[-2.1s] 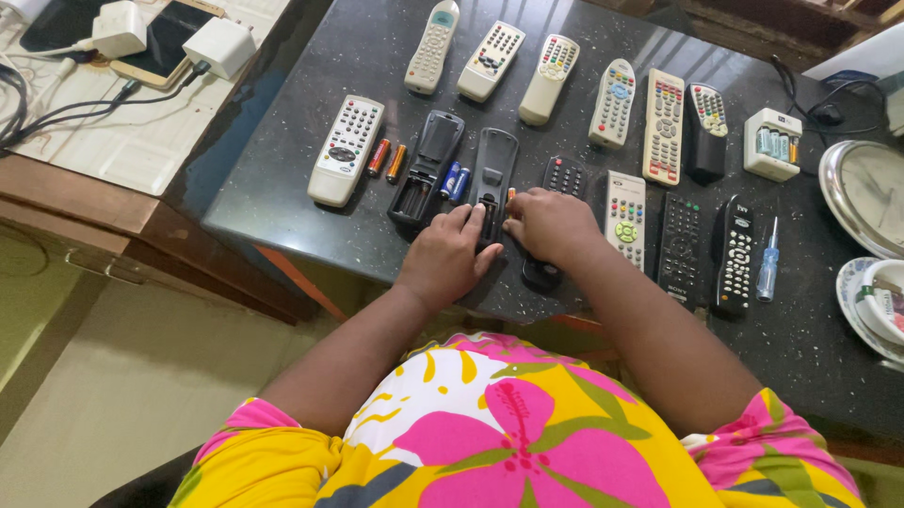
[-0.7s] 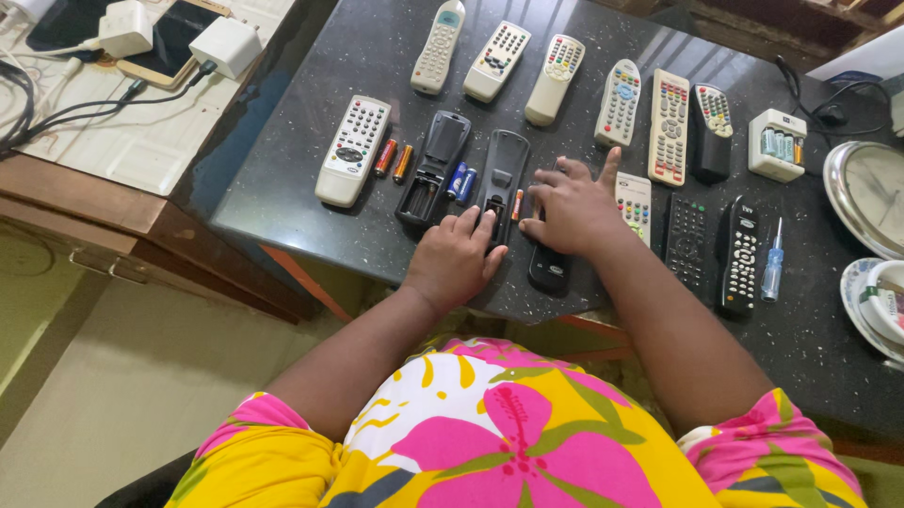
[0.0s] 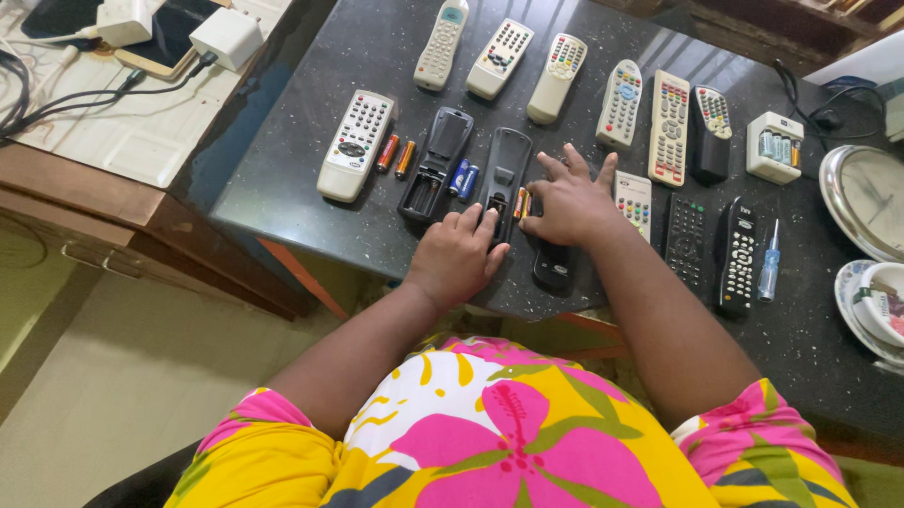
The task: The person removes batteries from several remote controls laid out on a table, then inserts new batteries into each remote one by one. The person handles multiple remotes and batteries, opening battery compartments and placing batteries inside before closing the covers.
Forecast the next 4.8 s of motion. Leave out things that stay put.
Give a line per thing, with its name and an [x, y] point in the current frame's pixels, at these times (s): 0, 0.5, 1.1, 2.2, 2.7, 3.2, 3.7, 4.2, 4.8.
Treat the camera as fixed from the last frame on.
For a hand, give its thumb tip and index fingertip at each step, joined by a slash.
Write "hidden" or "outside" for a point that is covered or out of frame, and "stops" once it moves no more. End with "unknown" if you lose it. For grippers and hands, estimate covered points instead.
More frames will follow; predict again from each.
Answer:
black remote with yellow sticker: [555, 254] [555, 254] [555, 254] [555, 254] [555, 254] [555, 254] [555, 254] [582, 219] [591, 228]
left hand: [502, 249]/[491, 212] [505, 252]/[497, 214] [513, 273]/[509, 234] [505, 262]/[506, 236] [503, 262]/[504, 238] [501, 260]/[504, 236] [504, 258]/[508, 235] [570, 268]/[568, 226] [566, 273]/[542, 222]
right hand: [525, 230]/[530, 190] [591, 212]/[593, 202] [541, 241]/[557, 221] [559, 247]/[568, 220] [524, 132]/[534, 125] [518, 134]/[524, 129] [583, 132]/[582, 131] [589, 240]/[590, 215] [569, 261]/[573, 222]

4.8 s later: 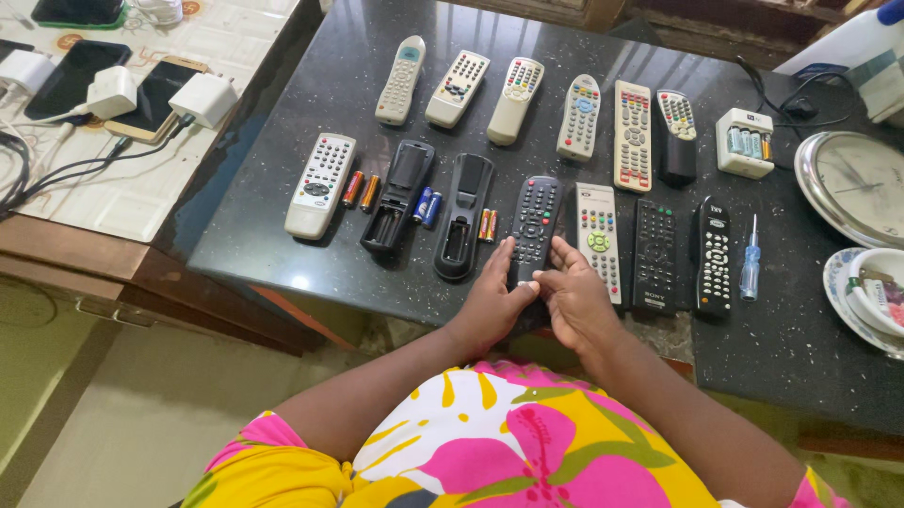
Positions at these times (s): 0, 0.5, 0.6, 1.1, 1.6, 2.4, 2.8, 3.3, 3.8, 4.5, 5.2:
black remote with yellow sticker: [533, 240] [535, 206] [536, 209] [546, 208] [547, 207] [547, 209] [543, 212] [541, 214] [539, 214] [545, 212] [535, 211]
left hand: [533, 286]/[509, 239] [510, 242]/[536, 229] [508, 238]/[542, 240] [507, 231]/[544, 248] [511, 234]/[537, 242] [513, 231]/[544, 243] [513, 230]/[541, 240] [513, 232]/[535, 238] [515, 233]/[536, 240] [517, 233]/[539, 239] [515, 231]/[535, 232]
right hand: [537, 273]/[541, 236] [529, 285]/[528, 247] [529, 291]/[523, 261] [563, 260]/[559, 243] [548, 257]/[546, 244] [541, 252]/[541, 247] [537, 257]/[542, 243] [539, 274]/[548, 265] [536, 286]/[543, 271] [541, 273]/[551, 261] [539, 286]/[552, 269]

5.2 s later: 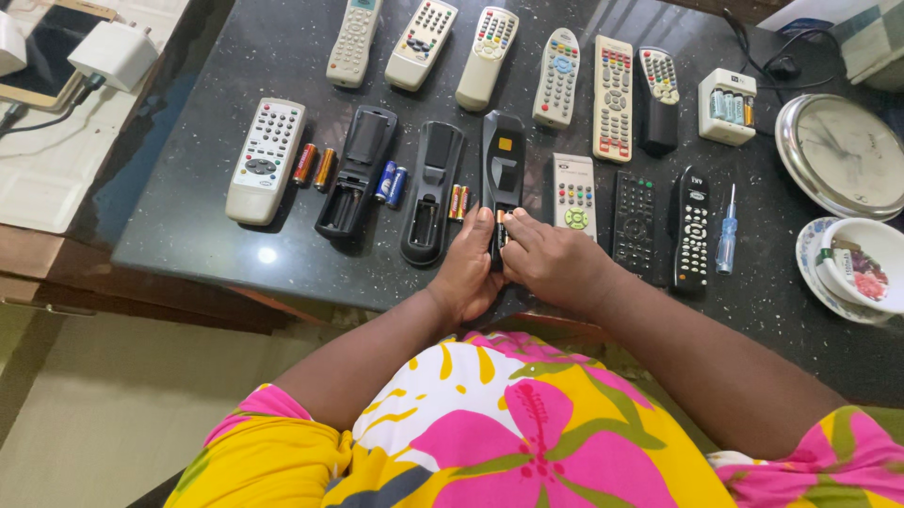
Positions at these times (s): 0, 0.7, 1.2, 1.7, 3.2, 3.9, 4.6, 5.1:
black remote with yellow sticker: [503, 188] [514, 189] [535, 198] [505, 193] [499, 145] [501, 148] [500, 154] [494, 176]
black and copper AAA battery: [507, 250] [507, 250] [507, 250] [507, 250] [507, 250] [498, 216] [503, 219] [547, 196]
black and copper AAA battery: [500, 226] hidden hidden hidden hidden hidden hidden [567, 212]
left hand: [482, 209]/[504, 210] [484, 207]/[513, 217] [493, 199]/[527, 213] [436, 140]/[491, 153] [460, 140]/[520, 151] [466, 149]/[505, 135] [470, 157]/[503, 148] [476, 186]/[498, 179]
right hand: [508, 271]/[521, 252] [515, 262]/[504, 244] [552, 224]/[559, 201] [476, 210]/[519, 147] [533, 218]/[518, 247] [517, 200]/[511, 182] [513, 195]/[523, 199] [566, 183]/[558, 173]

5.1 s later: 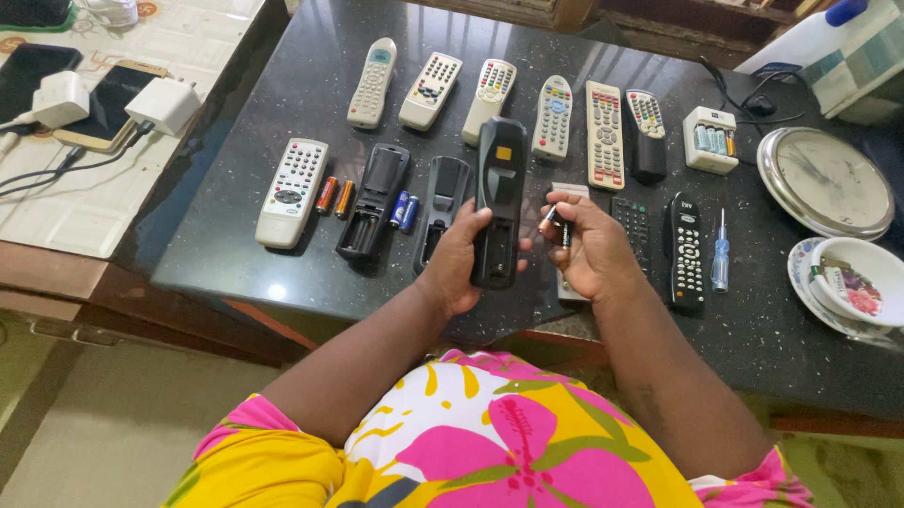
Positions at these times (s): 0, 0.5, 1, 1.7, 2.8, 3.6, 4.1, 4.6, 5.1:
black remote with yellow sticker: [499, 202] [506, 231] [498, 228] [504, 235] stops
silver remote with green buttons and grey back: [569, 250] [569, 250] [569, 250] [569, 250] [569, 250] [569, 250] [569, 250] [592, 233] [712, 273]
black and copper AAA battery: [548, 219] [525, 252] [533, 245] [523, 241] stops
black and copper AAA battery: [566, 233] hidden hidden hidden [550, 281] [533, 245] [533, 232] stops
left hand: [483, 211]/[503, 204] [506, 252]/[484, 220] [484, 258]/[490, 226] [513, 296]/[501, 262] [513, 298]/[504, 266] [512, 297]/[504, 265] [511, 297]/[503, 265] [516, 299]/[509, 266] [573, 297]/[575, 266]
right hand: [565, 207]/[557, 198] [529, 237]/[520, 228] [536, 233]/[533, 222] [526, 239]/[529, 221] [550, 250]/[546, 245] [530, 274]/[549, 242] [530, 259]/[540, 221] [570, 226]/[569, 207] [605, 249]/[592, 227]

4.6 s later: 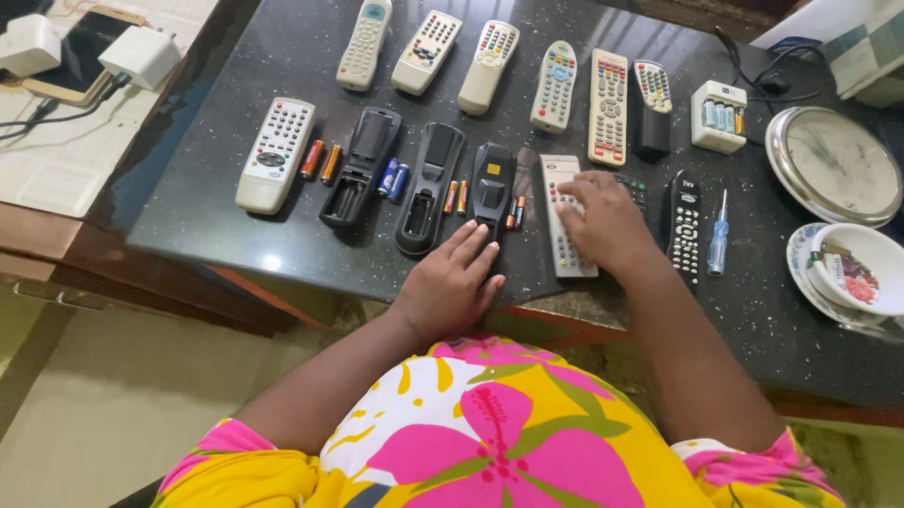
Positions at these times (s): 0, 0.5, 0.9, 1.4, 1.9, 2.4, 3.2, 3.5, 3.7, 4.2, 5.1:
silver remote with green buttons and grey back: [566, 216] [711, 274] [776, 275] [699, 227] [675, 197] outside outside [887, 254] [885, 246] [849, 232] [778, 235]
left hand: [498, 280]/[492, 246] [557, 280]/[561, 248] [560, 267]/[553, 231] [552, 268]/[552, 238] [543, 274]/[556, 239] [570, 271]/[568, 219] [541, 228]/[572, 226] [547, 226]/[574, 220] [548, 225]/[576, 218] [547, 220]/[579, 228] [548, 225]/[570, 229]
right hand: [559, 206]/[559, 186] [594, 231]/[582, 208] [599, 234]/[589, 210] [594, 239]/[585, 218] [565, 260]/[576, 224] [587, 278]/[619, 214] [598, 293]/[596, 270] [595, 257]/[591, 235] [593, 244]/[590, 219] [584, 247]/[586, 235] [594, 261]/[592, 245]

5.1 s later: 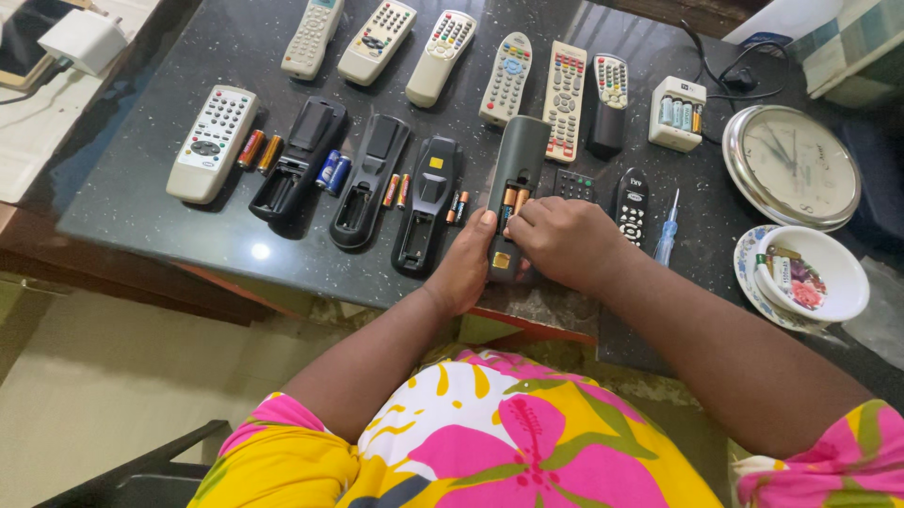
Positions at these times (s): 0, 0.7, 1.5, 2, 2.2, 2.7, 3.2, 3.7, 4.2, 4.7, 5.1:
silver remote with green buttons and grey back: [516, 198] [514, 197] [525, 203] [534, 211] [517, 202] [511, 197] [510, 197] [510, 200] [512, 200] [516, 206] [517, 208]
left hand: [487, 213]/[512, 218] [484, 210]/[510, 218] [493, 214]/[522, 218] [481, 203]/[529, 214] [486, 204]/[526, 215] [484, 204]/[518, 198] [484, 204]/[515, 202] [486, 207]/[515, 206] [483, 206]/[520, 203] stops
right hand: [527, 250]/[524, 233] [526, 249]/[519, 228] [528, 201]/[557, 133] [571, 164]/[578, 146] [550, 174]/[573, 136] [533, 202]/[532, 187] [529, 207]/[526, 190] [529, 205]/[526, 193] [541, 206]/[534, 199] [532, 203]/[525, 182] [531, 205]/[524, 182]

